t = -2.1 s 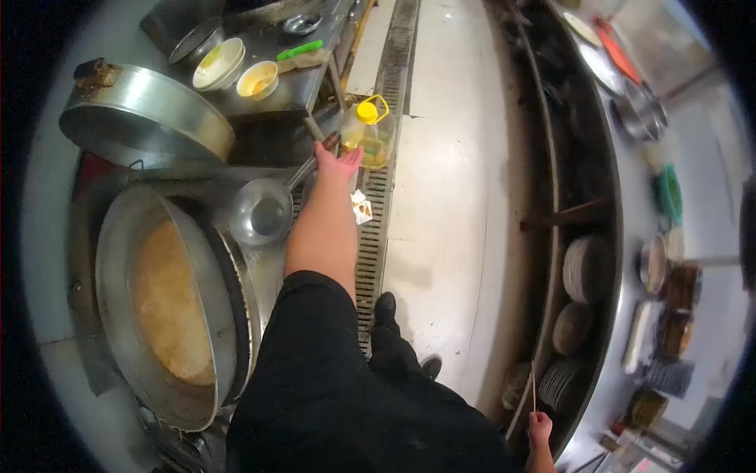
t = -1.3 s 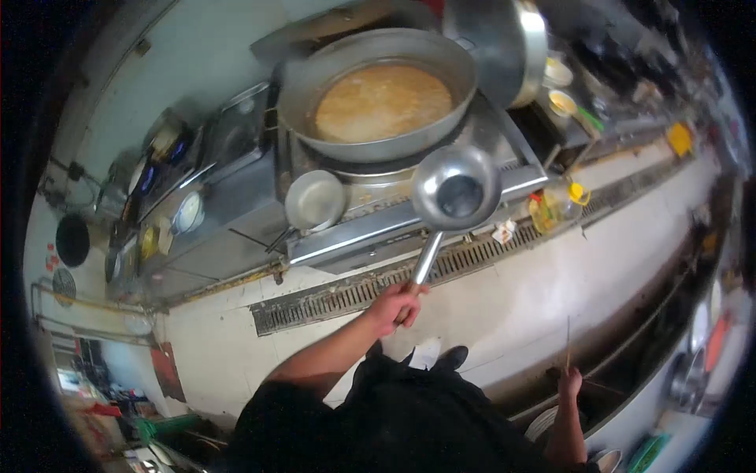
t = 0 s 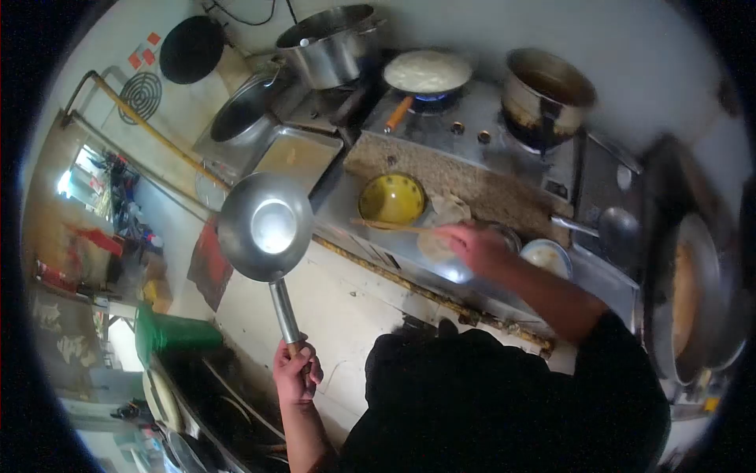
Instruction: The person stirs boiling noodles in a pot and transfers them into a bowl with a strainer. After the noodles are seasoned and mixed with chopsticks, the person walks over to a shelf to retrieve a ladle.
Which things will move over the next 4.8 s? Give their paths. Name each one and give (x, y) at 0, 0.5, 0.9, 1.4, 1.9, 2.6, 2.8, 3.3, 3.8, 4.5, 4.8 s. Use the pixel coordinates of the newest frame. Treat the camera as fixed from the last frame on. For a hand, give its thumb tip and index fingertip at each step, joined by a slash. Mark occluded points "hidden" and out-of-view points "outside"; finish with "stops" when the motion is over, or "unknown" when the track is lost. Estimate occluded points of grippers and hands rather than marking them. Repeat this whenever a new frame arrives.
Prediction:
steel strainer ladle with wooden grip: (266, 229) (313, 118) (319, 111) (316, 115) (317, 114) (313, 116) (315, 115) (316, 114) (317, 113) (322, 113) (324, 111)
wooden chopsticks: (396, 227) (443, 67) (433, 70) (439, 74) (442, 67) (456, 70) (450, 61) (449, 68) (446, 73) (438, 70) (444, 68)
left hand: (307, 348)/(303, 337) (277, 183)/(279, 178) (279, 163)/(282, 159) (283, 165)/(285, 164) (285, 165)/(285, 164) (284, 167)/(283, 167) (284, 166)/(285, 165) (286, 165)/(286, 164) stops
right hand: (453, 242)/(444, 231) (470, 81)/(470, 79) (444, 61)/(450, 64) (450, 64)/(455, 67) (452, 60)/(458, 61) (463, 68)/(468, 70) (455, 62)/(461, 66) (457, 64)/(462, 68) (458, 66)/(463, 68) (453, 70)/(459, 73) (455, 72)/(462, 75)

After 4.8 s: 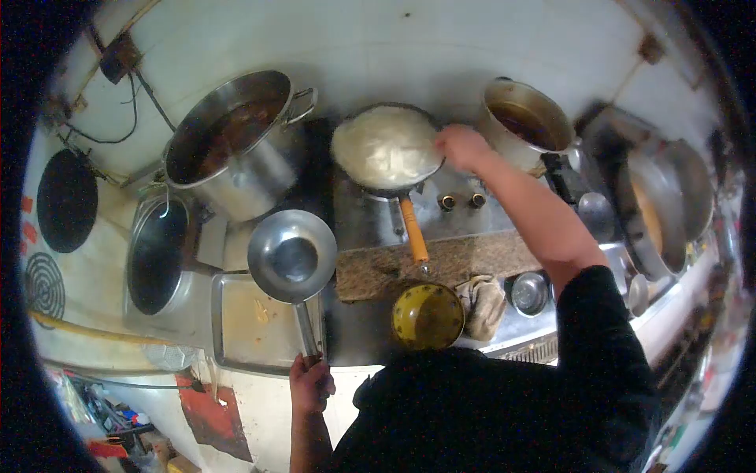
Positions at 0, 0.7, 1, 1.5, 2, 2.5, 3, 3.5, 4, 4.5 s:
steel strainer ladle with wooden grip: (292, 258) (370, 175) (405, 153) (368, 136) (379, 127) (492, 111) (526, 121) (529, 144) (578, 267) (618, 439)
wooden chopsticks: (423, 144) (412, 224) (405, 239) (383, 257) (397, 274) (470, 234) (504, 235) (497, 259) (517, 346) (583, 456)
metal pressure pot with black handle: (527, 123) (527, 123) (527, 123) (532, 122) (560, 145) (647, 240) (633, 282) (632, 270) stops
left hand: (324, 364)/(318, 358) (378, 297)/(378, 297) (412, 266)/(414, 271) (385, 254)/(390, 260) (389, 262)/(390, 262) (470, 230)/(475, 243) (501, 232)/(508, 247) (502, 258)/(494, 259) (522, 345)/(516, 353) (570, 459)/(563, 461)
right hand: (444, 148)/(448, 148) (439, 249)/(429, 229) (455, 292)/(450, 279) (564, 177)/(555, 177) (577, 211)/(571, 207) (623, 309)/(623, 301) (608, 319)/(608, 316) (619, 302)/(612, 299) (556, 388)/(548, 386) outside

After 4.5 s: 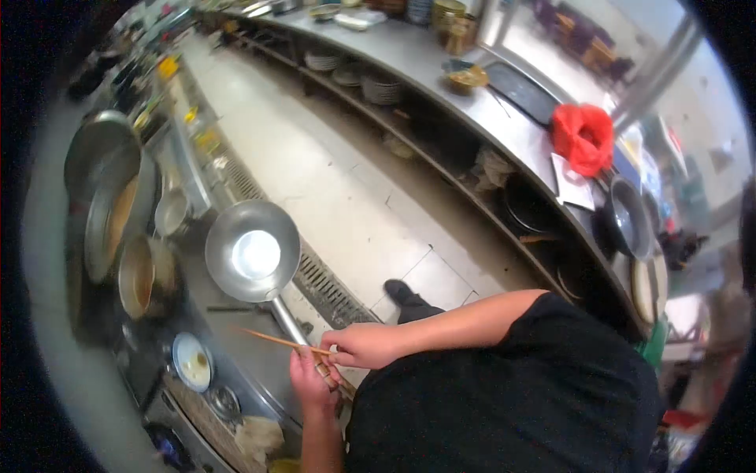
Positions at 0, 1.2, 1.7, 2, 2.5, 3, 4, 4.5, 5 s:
steel strainer ladle with wooden grip: (253, 253) (602, 105) (606, 132) (606, 132) (603, 114) (496, 129) hidden hidden hidden
wooden chopsticks: (287, 343) (666, 214) (662, 230) (661, 229) (675, 202) (630, 152) (167, 353) (89, 372) (98, 403)
large grey metal basin: (628, 219) (628, 219) (625, 218) (625, 218) (635, 203) (582, 196) (153, 409) (146, 449) (153, 459)
left hand: (304, 347)/(313, 349) (586, 142)/(583, 141) (615, 185)/(607, 180) (615, 187)/(609, 181) (619, 180)/(614, 174) (557, 217)/(544, 214) outside outside outside
right hand: (332, 360)/(329, 354) (651, 220)/(644, 222) (658, 240)/(653, 244) (654, 237)/(650, 240) (667, 210)/(665, 214) (619, 164)/(614, 165) (120, 304)/(126, 303) (107, 378)/(111, 376) (115, 407)/(117, 399)

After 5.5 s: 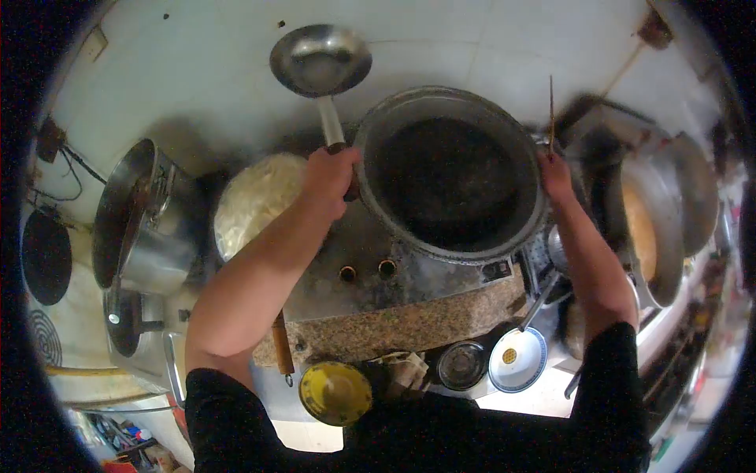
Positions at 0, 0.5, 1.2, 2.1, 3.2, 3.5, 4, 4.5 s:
steel strainer ladle with wooden grip: (320, 63) (346, 75) (348, 53) (287, 62) (383, 420) (322, 417) (184, 356) (188, 356)
wooden chopsticks: (552, 116) (547, 111) (556, 151) (548, 126) (468, 383) (444, 387) (314, 298) (361, 243)
large grey metal basin: (449, 174) (452, 174) (444, 174) (438, 173) (445, 158) stops
left hand: (357, 155)/(351, 155) (369, 169)/(365, 169) (363, 142)/(361, 143) (333, 164)/(332, 166) outside outside (229, 450)/(225, 442) (231, 448)/(226, 445)
right hand: (538, 152)/(535, 157) (537, 150)/(536, 152) (538, 173)/(540, 177) (534, 166)/(541, 161) (465, 413)/(462, 417) (435, 420)/(424, 421) (347, 346)/(352, 340) (348, 282)/(354, 263)

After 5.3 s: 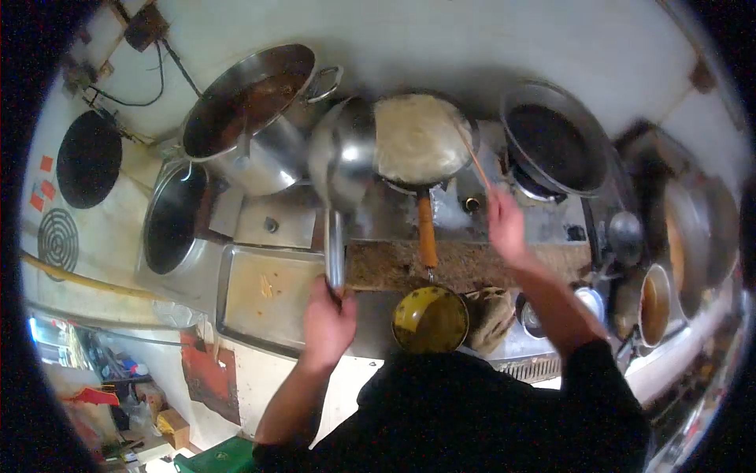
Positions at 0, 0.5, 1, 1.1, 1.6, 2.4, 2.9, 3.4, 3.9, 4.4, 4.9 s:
steel strainer ladle with wooden grip: (343, 157) (376, 118) (384, 127) (385, 130) (390, 127) (387, 130) (397, 130) (399, 128) (407, 124) stops
wooden chopsticks: (475, 160) (449, 132) (423, 106) (418, 101) (420, 107) (414, 96) (421, 107) (453, 114) hidden hidden hidden
wide white noodles: (419, 138) (419, 138) (415, 136) (415, 136) (414, 133) (414, 133) (418, 132) (415, 130) (414, 125) stops
left hand: (345, 292)/(333, 288) (361, 196)/(353, 185) (375, 197)/(370, 195) (376, 196)/(371, 196) (386, 192)/(383, 197) (375, 195)/(372, 199) (384, 192)/(381, 197) (384, 206)/(384, 205) (389, 199)/(388, 205) stops
right hand: (491, 200)/(490, 190) (472, 99)/(474, 100) (441, 99)/(446, 99) (441, 94)/(446, 93) (452, 102)/(456, 103) (448, 90)/(452, 89) (456, 102)/(457, 101) (476, 113)/(479, 114) (464, 109)/(468, 107) (466, 99)/(470, 100) (475, 106)/(478, 106)

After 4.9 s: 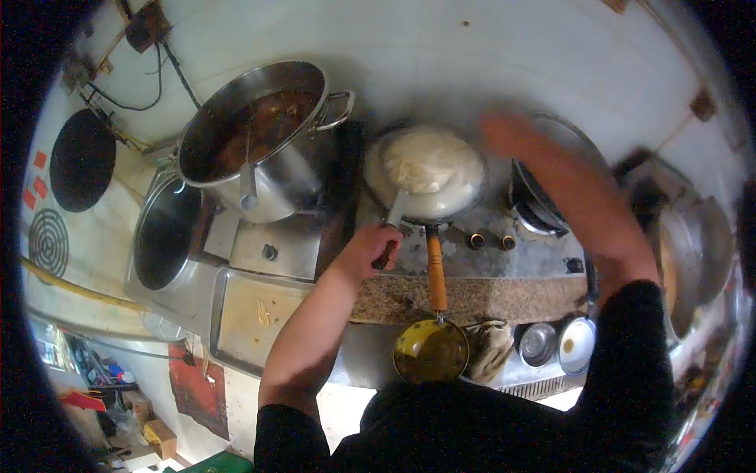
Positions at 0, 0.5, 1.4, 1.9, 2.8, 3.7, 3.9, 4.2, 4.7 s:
steel strainer ladle with wooden grip: (421, 161) (423, 160) (434, 154) (431, 160) (488, 333) outside hidden hidden hidden
wooden chopsticks: hidden hidden (529, 138) (492, 181) (512, 344) outside hidden hidden hidden
wide white noodles: (425, 160) (427, 158) (435, 150) (433, 157) (489, 332) outside hidden hidden hidden
left hand: (400, 234)/(396, 241) (400, 237)/(398, 241) (415, 239)/(409, 238) (413, 252)/(407, 256) (388, 418)/(391, 404) outside outside unknown
right hand: (487, 142)/(490, 142) (504, 133)/(506, 129) (540, 144)/(543, 143) (511, 215)/(507, 204) (528, 369)/(532, 359) outside unknown

